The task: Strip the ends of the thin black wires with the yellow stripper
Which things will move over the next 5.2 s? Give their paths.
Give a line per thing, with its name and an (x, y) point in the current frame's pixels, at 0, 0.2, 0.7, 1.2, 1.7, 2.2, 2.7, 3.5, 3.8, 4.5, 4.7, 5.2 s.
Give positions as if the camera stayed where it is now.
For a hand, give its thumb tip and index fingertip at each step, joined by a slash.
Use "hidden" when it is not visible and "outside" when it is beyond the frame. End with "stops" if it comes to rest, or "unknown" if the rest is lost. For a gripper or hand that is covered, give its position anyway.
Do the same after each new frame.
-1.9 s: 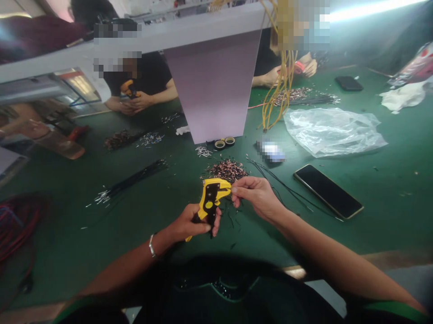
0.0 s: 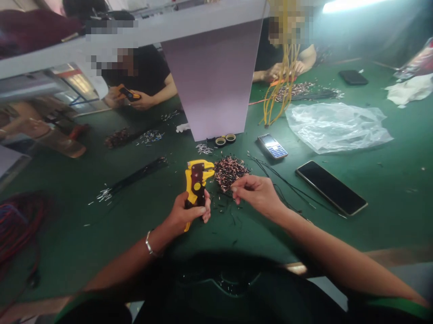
yellow and black wire stripper: (197, 181) (195, 178) (202, 182) (204, 183) (207, 187) (211, 193) (213, 194) (213, 195) (213, 195) (214, 195) (215, 195) (215, 191)
short black wire piece: (231, 187) (226, 195) (219, 206) (228, 189) (227, 191) (223, 196) (222, 197) (220, 199) (219, 199) (220, 199) (223, 198) (223, 196)
left hand: (208, 210)/(208, 198) (209, 204)/(206, 193) (215, 208)/(212, 198) (214, 216)/(217, 197) (215, 223)/(221, 201) (222, 226)/(225, 218) (222, 223)/(222, 217) (219, 219)/(219, 216) (218, 218)/(218, 215) (217, 214)/(215, 211) (218, 214)/(214, 210) (222, 218)/(217, 211)
right hand: (233, 190)/(234, 192) (230, 198)/(230, 201) (228, 208)/(227, 212) (229, 191)/(232, 193) (229, 192)/(233, 196) (225, 197)/(231, 203) (222, 197)/(228, 204) (220, 200)/(227, 205) stops

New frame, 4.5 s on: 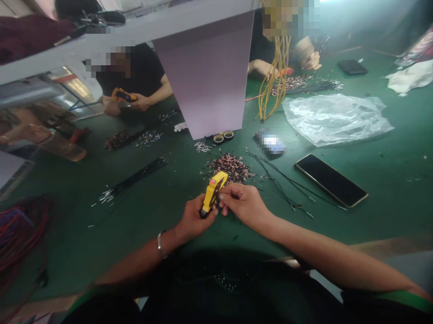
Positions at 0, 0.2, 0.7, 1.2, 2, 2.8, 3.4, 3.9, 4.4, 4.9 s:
yellow and black wire stripper: (212, 193) (214, 193) (213, 188) (214, 190) (203, 182) (199, 179) (191, 173) (197, 178) (201, 180) (200, 181)
short black wire piece: (219, 195) (221, 194) (221, 193) (222, 194) (224, 189) (222, 199) (218, 202) (216, 199) (216, 203) (214, 204)
left hand: (216, 210)/(214, 207) (217, 211)/(213, 207) (221, 214)/(216, 207) (218, 212)/(213, 206) (208, 214)/(215, 195) (206, 212)/(212, 196) (206, 201)/(205, 185) (211, 204)/(210, 196) (214, 207)/(213, 202) (213, 208)/(213, 201)
right hand: (220, 196)/(222, 205) (221, 196)/(223, 205) (219, 195)/(222, 203) (219, 195)/(223, 203) (225, 189)/(227, 195) (223, 196)/(224, 199) (221, 201)/(223, 204) (219, 201)/(219, 203) (219, 205)/(215, 210) (220, 205)/(218, 212)

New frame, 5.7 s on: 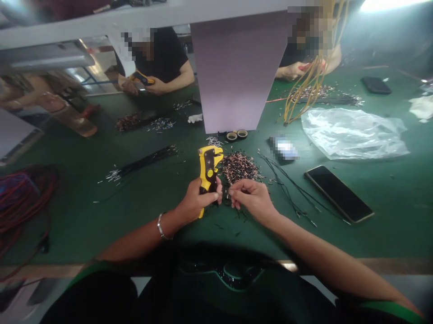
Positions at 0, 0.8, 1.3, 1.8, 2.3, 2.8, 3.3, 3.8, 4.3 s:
yellow and black wire stripper: (209, 168) (219, 175) (224, 180) (217, 176) (215, 175) (215, 173) (206, 166) stops
long thin black wire: (291, 184) (291, 184) (291, 184) (291, 184) (291, 184) (302, 183) (280, 208) (301, 184) (312, 177)
left hand: (221, 197)/(219, 185) (223, 204)/(223, 190) (220, 222)/(229, 200) (214, 212)/(228, 184) (213, 211)/(227, 187) (213, 208)/(226, 181) (206, 201)/(220, 171) stops
right hand: (229, 191)/(231, 195) (220, 191)/(225, 196) (221, 195)/(232, 200) (293, 164)/(287, 167) (272, 164)/(275, 162) (287, 161)/(285, 160) (259, 176)/(253, 169) (256, 173)/(251, 171) (263, 167)/(260, 163)

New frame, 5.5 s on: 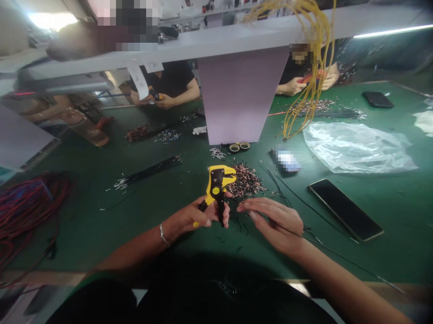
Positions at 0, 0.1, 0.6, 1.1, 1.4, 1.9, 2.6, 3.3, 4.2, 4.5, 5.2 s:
yellow and black wire stripper: (216, 186) (216, 186) (216, 189) (217, 192) (217, 192) (219, 195) (221, 194) (220, 193) (219, 196) (219, 196) (217, 192)
long thin black wire: (311, 238) (308, 242) (295, 262) (289, 263) (287, 264) (287, 265) (299, 267) (309, 253) (303, 188) (298, 190) (299, 195)
left hand: (210, 227)/(231, 197) (211, 227)/(230, 198) (211, 229)/(229, 203) (214, 230)/(230, 205) (213, 230)/(231, 205) (217, 228)/(231, 209) (225, 222)/(228, 213) (225, 217)/(219, 213) (213, 234)/(231, 216) (214, 235)/(231, 215) (214, 230)/(229, 210)
right hand: (255, 212)/(241, 211) (255, 214)/(240, 212) (249, 228)/(233, 222) (249, 231)/(235, 225) (248, 232)/(234, 225) (248, 234)/(233, 225) (248, 229)/(235, 223) (248, 219)/(238, 217) (273, 186)/(269, 182) (266, 185)/(262, 181) (258, 186)/(255, 188)

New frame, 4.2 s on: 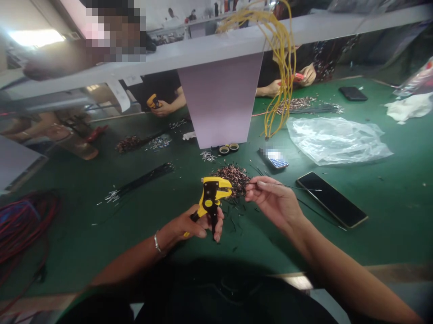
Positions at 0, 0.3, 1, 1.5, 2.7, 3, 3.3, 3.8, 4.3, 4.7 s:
long thin black wire: (281, 184) (278, 187) (279, 191) (275, 191) (274, 191) (274, 191) (274, 191) (272, 189) (275, 188) (274, 186)
left hand: (205, 238)/(222, 217) (205, 238)/(222, 217) (206, 233)/(220, 212) (207, 234)/(220, 213) (207, 232)/(218, 213) (208, 232)/(217, 214) (210, 229)/(217, 213) (215, 221)/(213, 217) (216, 224)/(210, 220) (213, 229)/(215, 217)
right hand: (258, 185)/(254, 181) (253, 184)/(248, 181) (245, 185)/(243, 188) (245, 186)/(241, 188) (242, 187)/(240, 190) (242, 187)/(240, 190) (242, 187)/(239, 190) (243, 187)/(240, 189) (245, 183)/(242, 186) (245, 183)/(244, 186)

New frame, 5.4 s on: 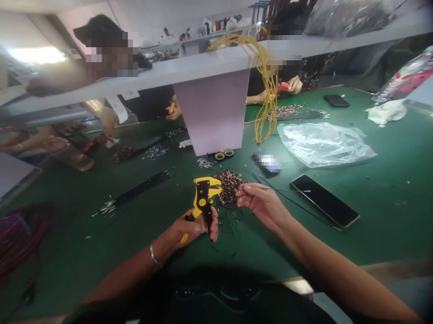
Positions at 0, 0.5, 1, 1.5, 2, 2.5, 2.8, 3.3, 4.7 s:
long thin black wire: (271, 188) (269, 190) (267, 192) (266, 192) (265, 193) (264, 194) (265, 194) (265, 194) (261, 193)
left hand: (200, 231)/(216, 216) (200, 234)/(219, 218) (202, 234)/(219, 220) (202, 227)/(216, 224) (203, 228)/(218, 221) (207, 229)/(220, 221) (209, 231)/(219, 222) (209, 233)/(218, 222) (214, 226)/(209, 227)
right hand: (244, 187)/(243, 189) (243, 188)/(241, 189) (241, 190)/(239, 191) (241, 190)/(238, 190) (240, 190)/(237, 191) stops

